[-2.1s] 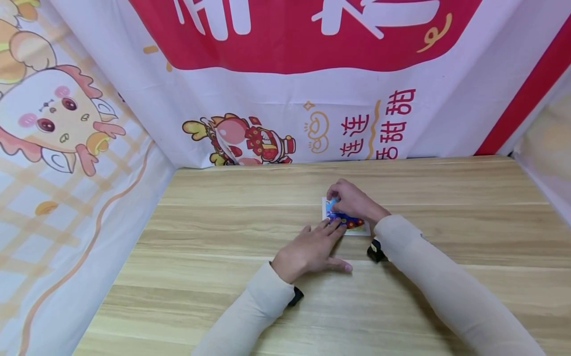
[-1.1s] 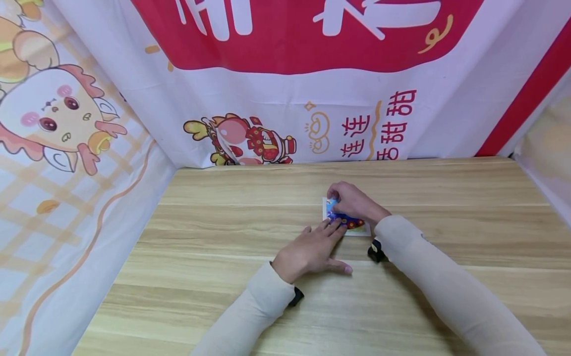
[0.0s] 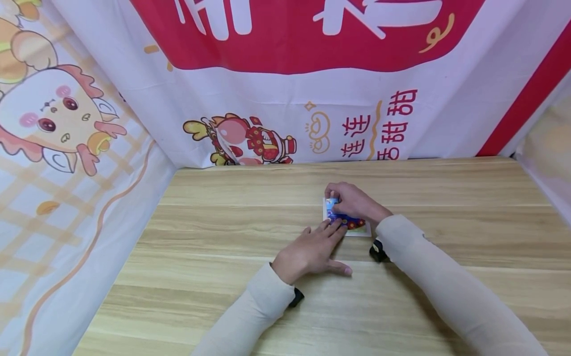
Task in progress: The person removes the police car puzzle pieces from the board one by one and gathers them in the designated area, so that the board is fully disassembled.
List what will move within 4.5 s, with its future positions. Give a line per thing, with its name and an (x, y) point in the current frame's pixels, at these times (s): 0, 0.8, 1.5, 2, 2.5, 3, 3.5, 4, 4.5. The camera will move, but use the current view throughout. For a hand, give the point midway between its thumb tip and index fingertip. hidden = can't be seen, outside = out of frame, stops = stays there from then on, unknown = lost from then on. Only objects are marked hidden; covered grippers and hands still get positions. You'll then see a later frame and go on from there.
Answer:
light blue corner puzzle piece: (332, 203) (332, 203) (335, 200) (360, 187) (381, 182) (386, 181) stops
right hand: (325, 204) (327, 200) (331, 195) (355, 182) (376, 176) (382, 175) stops

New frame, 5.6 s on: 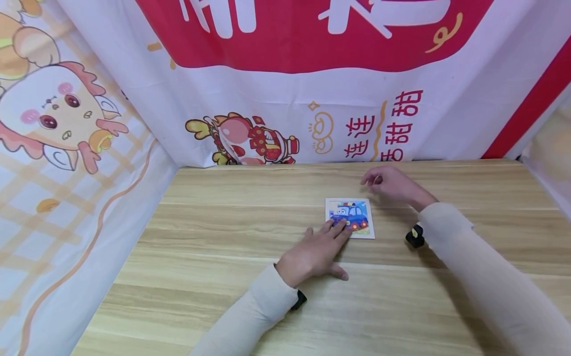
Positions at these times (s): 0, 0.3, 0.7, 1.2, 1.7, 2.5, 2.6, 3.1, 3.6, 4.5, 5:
right hand: (360, 186) (349, 193) (341, 202) stops

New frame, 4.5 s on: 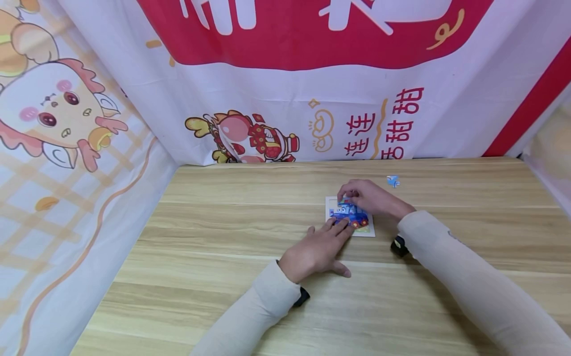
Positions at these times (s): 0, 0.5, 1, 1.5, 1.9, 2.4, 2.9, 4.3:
puzzle piece with police siren lights: (346, 202) (346, 202) (345, 203) (348, 201) (375, 188) (404, 181) (415, 179) (417, 181)
right hand: (338, 199) (339, 201) (340, 201) (342, 196) (368, 182) (398, 173) (409, 173) (411, 176)

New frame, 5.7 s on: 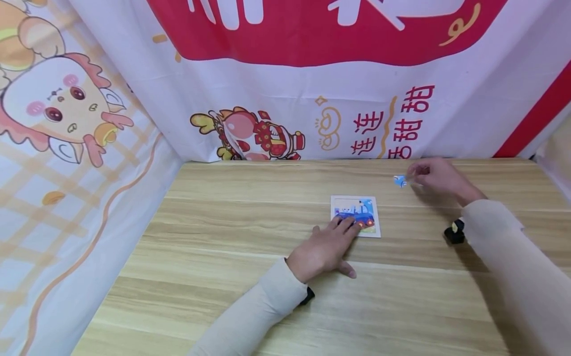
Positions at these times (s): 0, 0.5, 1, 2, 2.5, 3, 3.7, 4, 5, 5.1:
blue corner puzzle piece: (367, 204) (367, 204) (367, 204) (367, 204) (367, 202) (366, 203) (367, 202) (368, 202) (418, 180) (422, 179)
right hand: (406, 177) (380, 184) (364, 195) (359, 206) (359, 207) (357, 207) (358, 205) (360, 202) (411, 176) (415, 174)

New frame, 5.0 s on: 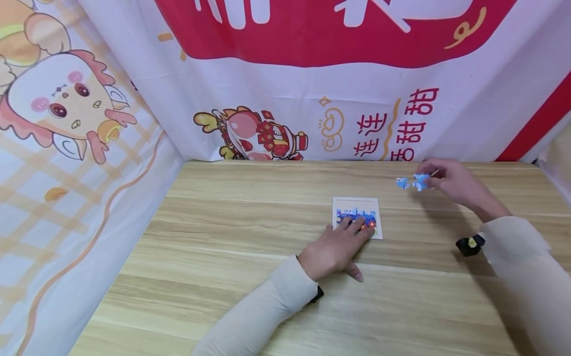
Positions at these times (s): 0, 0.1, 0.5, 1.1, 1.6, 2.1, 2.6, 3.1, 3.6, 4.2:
blue corner puzzle piece: (421, 182) (425, 181) (447, 181) (452, 185) stops
right hand: (414, 178) (418, 176) (441, 175) (450, 179) (450, 180) (448, 181) (449, 182) (449, 182) (436, 177) (372, 188)

